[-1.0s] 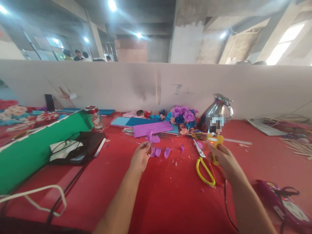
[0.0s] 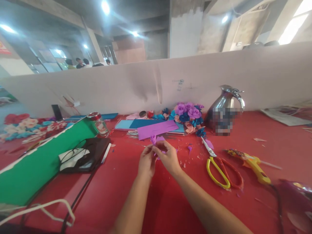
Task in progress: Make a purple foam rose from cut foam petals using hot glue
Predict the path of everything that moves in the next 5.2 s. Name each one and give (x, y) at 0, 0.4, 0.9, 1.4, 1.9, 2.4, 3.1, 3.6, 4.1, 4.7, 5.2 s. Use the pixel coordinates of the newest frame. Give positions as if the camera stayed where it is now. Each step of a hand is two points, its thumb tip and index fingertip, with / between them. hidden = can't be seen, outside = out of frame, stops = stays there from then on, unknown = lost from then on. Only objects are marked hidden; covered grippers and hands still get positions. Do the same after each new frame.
purple foam rose on a stick: (153, 140) (154, 140) (155, 141) (134, 145) (145, 146) (140, 146) (144, 146) (153, 152) (153, 150) (133, 145) (142, 144)
left hand: (158, 148)/(155, 147) (158, 147)/(156, 148) (157, 146)/(155, 145) (140, 151)/(137, 152) (149, 154)/(148, 153) (147, 152)/(146, 154) (146, 153)/(146, 154) (154, 156)/(153, 155) (154, 159)/(153, 158) (138, 151)/(135, 153) (146, 153)/(143, 152)
right hand: (155, 148)/(156, 146) (158, 146)/(157, 147) (159, 146)/(156, 146) (155, 165)/(149, 167) (167, 155)/(162, 150) (165, 154)/(163, 157) (164, 160)/(160, 158) (156, 160)/(153, 151) (160, 166)/(150, 157) (164, 162)/(157, 159) (187, 142)/(183, 138)

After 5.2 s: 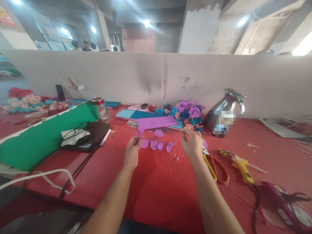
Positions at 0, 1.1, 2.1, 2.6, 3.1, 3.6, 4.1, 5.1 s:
yellow hot glue gun: (240, 163) (240, 163) (240, 163) (240, 163) (240, 163) (240, 163) (240, 163) (253, 154)
purple foam rose on a stick: (140, 132) hidden (146, 138) (138, 133) (136, 136) (135, 136) (136, 135) (143, 138)
purple foam petal: (154, 145) (154, 145) (154, 145) (154, 143) (149, 140) (152, 139) (154, 141) (155, 154)
right hand: (184, 136)/(180, 132) (162, 148)/(159, 150) (157, 150)/(155, 151) (145, 153)/(146, 146) (150, 140)/(151, 140) (154, 141)/(153, 142) (157, 140)/(155, 142) (242, 159)/(242, 162)

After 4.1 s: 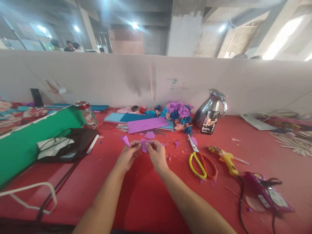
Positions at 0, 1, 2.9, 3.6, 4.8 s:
yellow hot glue gun: (226, 157) (236, 149) (160, 151) (161, 149) (200, 140)
purple foam rose on a stick: (126, 140) (133, 143) (140, 147) stops
purple foam petal: (144, 145) (146, 157) stops
left hand: (143, 145)/(142, 146) (145, 154)/(143, 152) (143, 160)/(142, 157) (143, 161)/(142, 156) (144, 159)/(142, 155)
right hand: (147, 143)/(146, 146) (227, 154)/(227, 157) (163, 158)/(165, 156) (164, 156)/(166, 153) (196, 143)/(200, 146)

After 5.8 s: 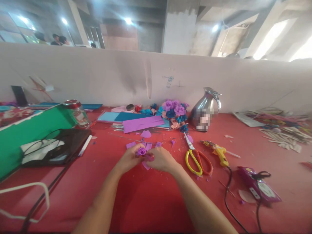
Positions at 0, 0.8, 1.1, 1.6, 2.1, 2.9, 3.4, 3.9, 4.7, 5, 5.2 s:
purple foam rose on a stick: (137, 143) (143, 144) (140, 137) (146, 134) (147, 138) (148, 138) stops
purple foam petal: (147, 164) (151, 152) (154, 145) (160, 139) (158, 140) (156, 140) (156, 142) hidden hidden hidden hidden
right hand: (147, 160)/(147, 163) (152, 151)/(149, 151) (156, 140)/(154, 142) (163, 136)/(161, 136) (161, 136)/(158, 137) (160, 137)/(154, 140) (157, 139)/(152, 141) (157, 139)/(151, 142) (158, 141)/(152, 146) (157, 148)/(151, 144) (154, 148)/(149, 145)

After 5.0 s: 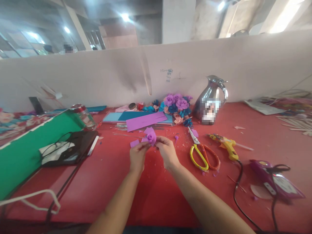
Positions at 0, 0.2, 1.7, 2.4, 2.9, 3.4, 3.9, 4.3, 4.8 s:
right hand: (157, 145)/(151, 141) (154, 145)/(149, 142) (158, 142)/(154, 137) (152, 144)/(150, 142) (148, 147)/(148, 144) (148, 150)/(148, 146) (147, 151)/(147, 143) (151, 145)/(151, 139) (152, 143)/(151, 140)

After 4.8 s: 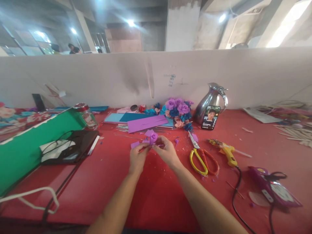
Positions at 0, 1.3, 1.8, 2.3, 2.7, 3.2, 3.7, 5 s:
yellow hot glue gun: (227, 150) (227, 150) (182, 129) (166, 139) (165, 141) stops
purple foam rose on a stick: (153, 137) (144, 133) (144, 136) (148, 135) stops
left hand: (151, 146)/(151, 144) (145, 142)/(142, 140) (144, 144)/(142, 142) (144, 144)/(143, 142) (144, 145)/(144, 143) (145, 145)/(144, 143) (145, 145)/(144, 142) (147, 146)/(147, 144)
right hand: (153, 145)/(152, 142) (222, 153)/(222, 154) (177, 135)/(177, 133) (163, 145)/(165, 150) (163, 146)/(165, 152) (162, 147)/(166, 153) stops

